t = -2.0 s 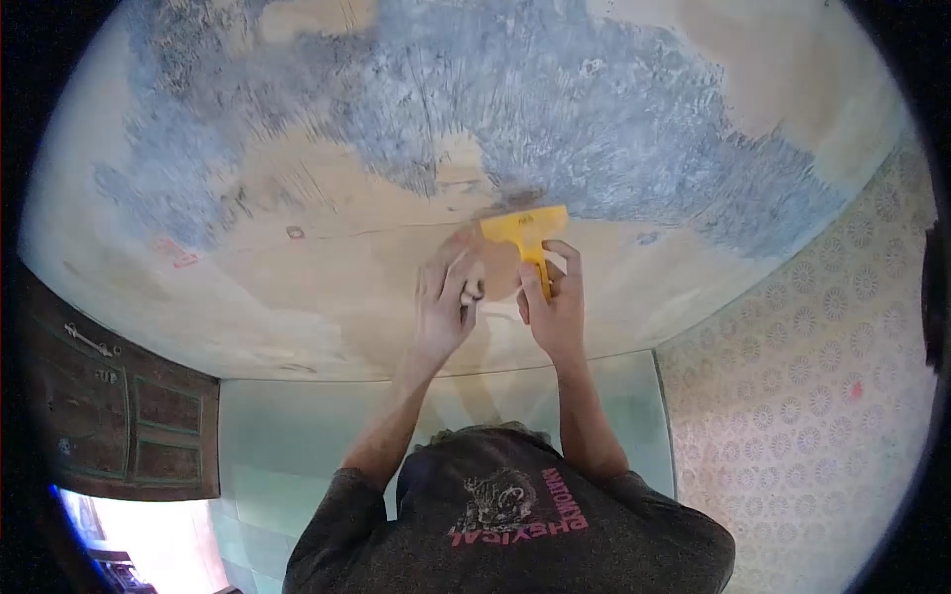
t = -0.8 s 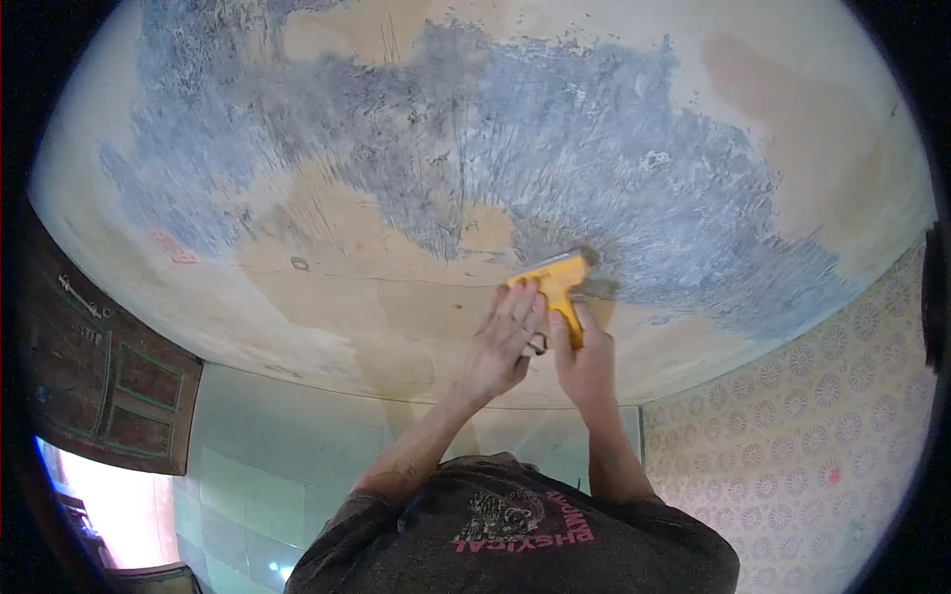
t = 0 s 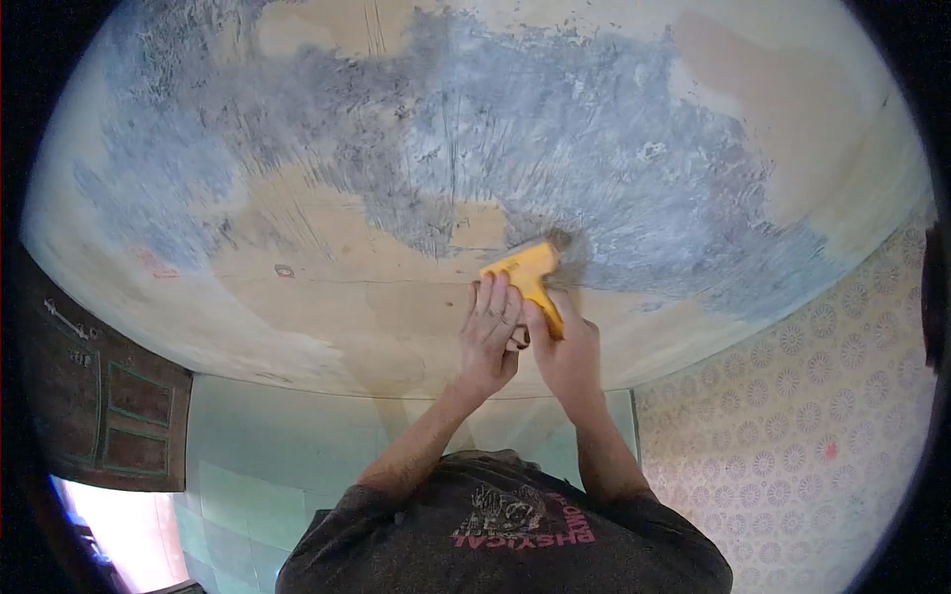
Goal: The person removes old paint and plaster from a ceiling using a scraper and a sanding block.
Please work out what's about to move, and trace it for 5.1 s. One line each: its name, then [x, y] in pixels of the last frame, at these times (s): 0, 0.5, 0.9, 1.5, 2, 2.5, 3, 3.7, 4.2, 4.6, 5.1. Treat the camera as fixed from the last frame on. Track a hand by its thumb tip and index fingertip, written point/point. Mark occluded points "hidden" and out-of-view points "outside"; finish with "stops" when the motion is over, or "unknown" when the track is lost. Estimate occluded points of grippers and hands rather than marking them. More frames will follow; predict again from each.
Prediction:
yellow scraper: [530, 282] [514, 281] [505, 282] [537, 299] [531, 295] [547, 294] [483, 283] [480, 286] [530, 293] [548, 303] [525, 290]
rolled piece of sandpaper: [519, 337] [506, 345] [492, 342] [502, 350] [515, 360] [513, 358] [483, 353] [452, 358] [487, 366] [500, 361] [494, 357]
left hand: [515, 335]/[520, 289] [514, 339]/[515, 295] [488, 336]/[486, 288] [499, 350]/[508, 295] [508, 359]/[509, 306] [508, 353]/[509, 300] [484, 343]/[467, 293] [471, 348]/[455, 292] [504, 360]/[498, 296] [516, 353]/[510, 296] [507, 349]/[502, 290]
right hand: [535, 308]/[543, 296] [524, 304]/[534, 291] [507, 308]/[521, 292] [532, 321]/[542, 316] [524, 315]/[536, 308] [544, 315]/[555, 303] [486, 305]/[499, 287] [476, 311]/[490, 293] [525, 313]/[540, 305] [540, 319]/[549, 310] [516, 309]/[530, 295]

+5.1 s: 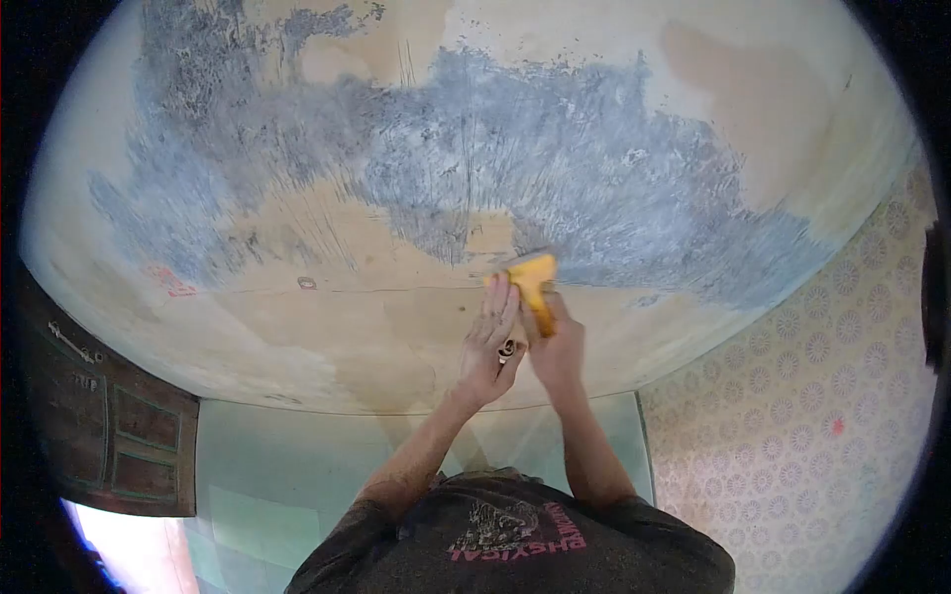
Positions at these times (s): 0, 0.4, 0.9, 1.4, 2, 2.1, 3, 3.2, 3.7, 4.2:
yellow scraper: [532, 288] [509, 277] [527, 289] [498, 283] [507, 282] [510, 293] [520, 294] [520, 291] [506, 295] [509, 306]
rolled piece of sandpaper: [508, 350] [485, 343] [504, 351] [468, 332] [502, 347] [503, 354] [487, 322] [500, 317] [481, 310] [483, 327]
left hand: [519, 344]/[512, 289] [502, 332]/[484, 276] [517, 342]/[506, 286] [488, 328]/[474, 274] [509, 343]/[514, 286] [508, 352]/[517, 297] [499, 314]/[511, 324] [507, 299]/[524, 307] [498, 293]/[503, 310] [498, 309]/[514, 327]
right hand: [526, 306]/[536, 294] [506, 299]/[516, 294] [515, 305]/[525, 300] [489, 314]/[502, 292] [496, 316]/[496, 299] [497, 323]/[497, 305] [529, 309]/[525, 315] [524, 312]/[525, 310] [501, 309]/[485, 309] [520, 342]/[513, 327]

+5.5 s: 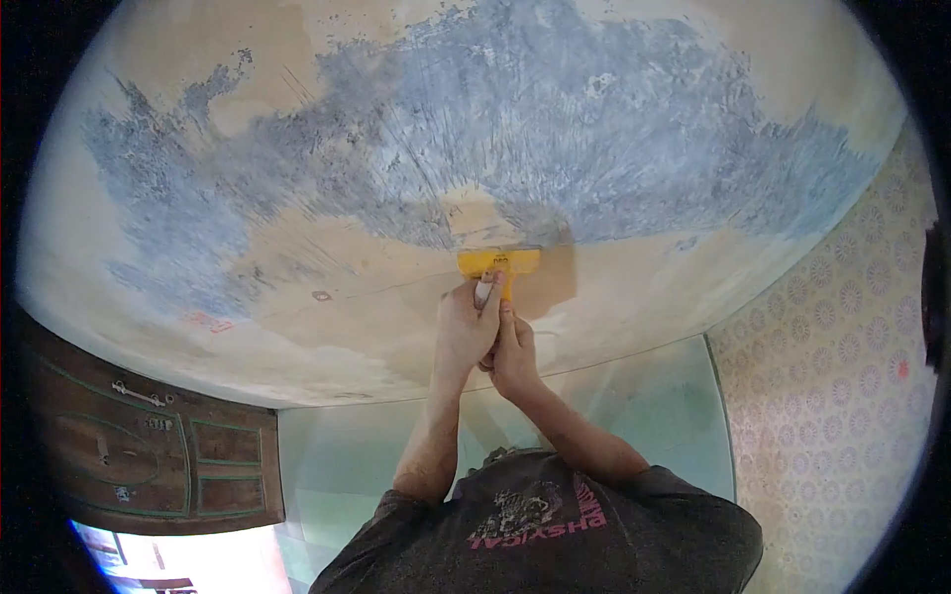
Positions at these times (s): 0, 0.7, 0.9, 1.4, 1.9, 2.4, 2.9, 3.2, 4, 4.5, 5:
yellow scraper: [502, 275] [548, 261] [542, 261] [539, 268] [537, 262] [534, 292] [558, 259] [555, 260] [566, 276] [561, 251] [503, 261]
rolled piece of sandpaper: [484, 290] [525, 280] [519, 273] [513, 290] [512, 278] [512, 311] [535, 276] [535, 275] [541, 297] [542, 275] [484, 285]
left hand: [501, 276]/[490, 301] [540, 265]/[551, 285] [538, 261]/[533, 275] [531, 273]/[544, 298] [530, 262]/[532, 283] [533, 295]/[536, 313] [553, 258]/[565, 284] [554, 258]/[552, 278] [561, 278]/[584, 299] [556, 254]/[573, 268] [497, 263]/[512, 281]
right hand: [504, 304]/[479, 317] [553, 288]/[541, 295] [542, 290]/[522, 296] [547, 303]/[532, 303] [541, 292]/[526, 306] [542, 319]/[522, 330] [568, 290]/[561, 278] [560, 289]/[546, 281] [568, 313]/[567, 290] [574, 285]/[576, 261] [512, 293]/[511, 277]

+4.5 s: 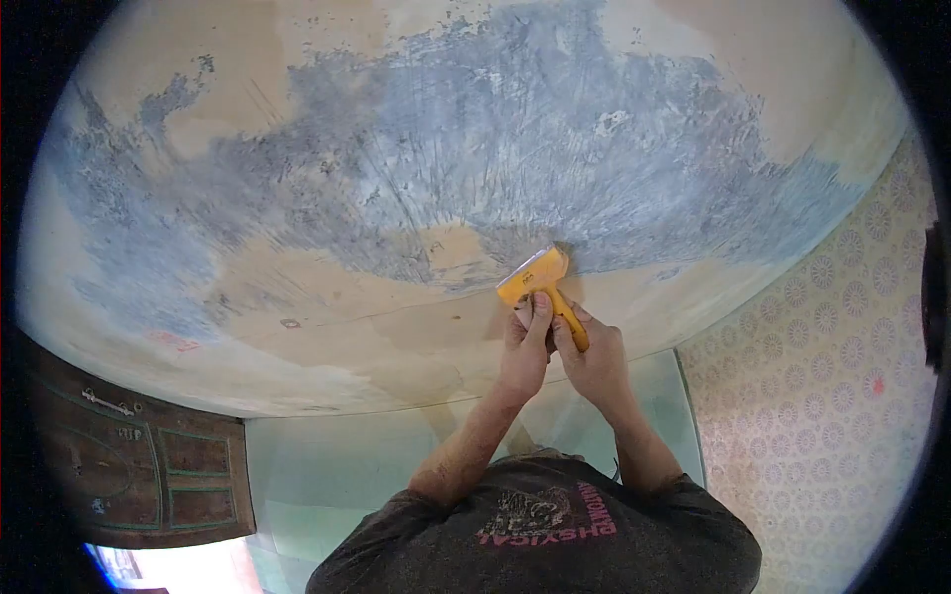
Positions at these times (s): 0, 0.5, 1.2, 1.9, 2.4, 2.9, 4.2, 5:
yellow scraper: [545, 287] [484, 295] [562, 293] [557, 287] [520, 296] [551, 300] [511, 261] [518, 273]
rolled piece of sandpaper: [525, 312] [464, 321] [541, 317] [537, 310] [496, 323] [524, 321] [483, 283] [482, 296]
left hand: [541, 291]/[557, 304] [479, 298]/[492, 317] [561, 297]/[581, 312] [545, 288]/[562, 307] [512, 297]/[531, 314] [543, 300]/[561, 316] [513, 269]/[500, 269] [498, 274]/[508, 284]
right hand: [558, 323]/[560, 296] [492, 328]/[490, 310] [573, 329]/[577, 303] [563, 322]/[569, 299] [529, 338]/[537, 306] [549, 333]/[557, 306] [502, 308]/[479, 299] [518, 307]/[499, 302]

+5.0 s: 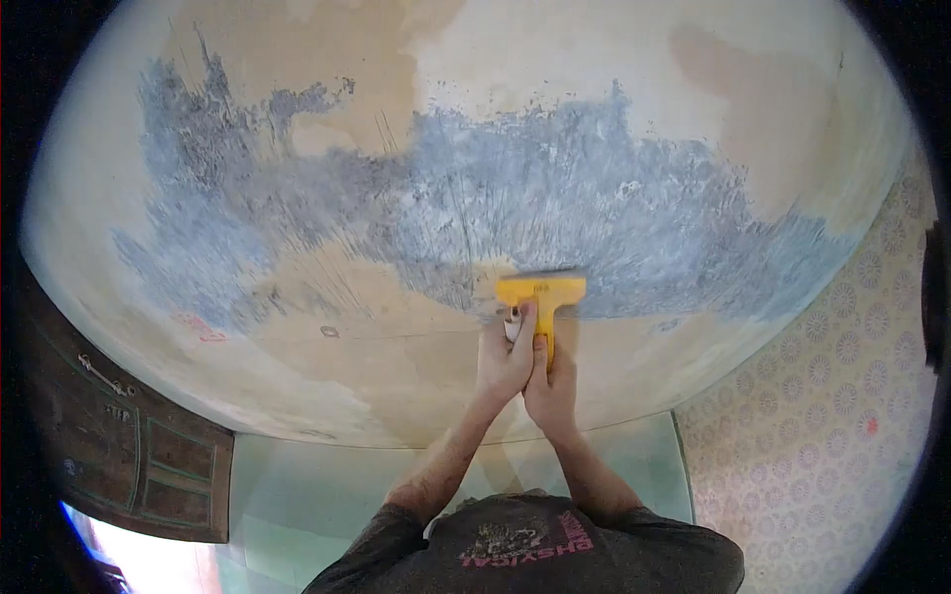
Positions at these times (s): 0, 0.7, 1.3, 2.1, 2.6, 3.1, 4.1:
yellow scraper: [544, 307] [542, 315] [536, 326] [532, 324] [529, 322] [524, 320] [531, 307]
rolled piece of sandpaper: [513, 324] [511, 328] [507, 336] [503, 343] [500, 338] [494, 335] [501, 320]
left hand: [529, 305]/[534, 316] [529, 310]/[531, 337] [524, 312]/[526, 342] [520, 323]/[526, 352] [515, 318]/[521, 348] [506, 317]/[514, 342] [521, 304]/[526, 326]
right hand: [541, 336]/[524, 332] [539, 347]/[524, 351] [534, 350]/[517, 357] [531, 351]/[520, 355] [527, 352]/[514, 351] [519, 355]/[511, 358] [530, 339]/[516, 342]

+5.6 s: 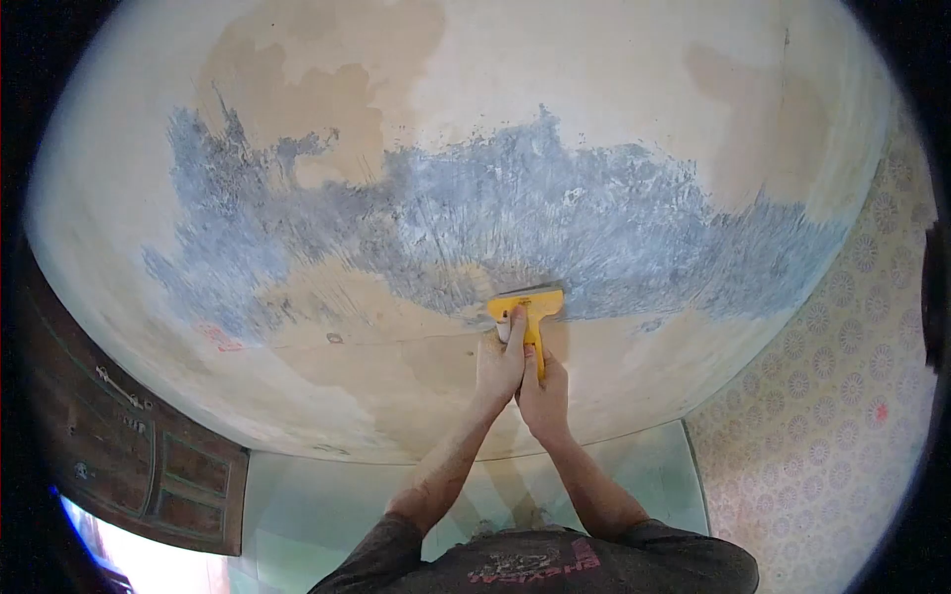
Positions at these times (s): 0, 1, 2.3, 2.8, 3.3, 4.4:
yellow scraper: [530, 319] [522, 300] [525, 303] [542, 311] [532, 315] [525, 296]
rolled piece of sandpaper: [504, 327] [494, 310] [500, 319] [516, 323] [507, 324] [499, 306]
left hand: [519, 306]/[525, 329] [515, 296]/[518, 307] [510, 295]/[535, 311] [526, 298]/[542, 324] [515, 301]/[530, 324] [512, 286]/[521, 306]
right hand: [527, 348]/[515, 352] [526, 329]/[518, 328] [536, 334]/[538, 332] [547, 341]/[547, 344] [539, 338]/[537, 341] [529, 325]/[524, 326]

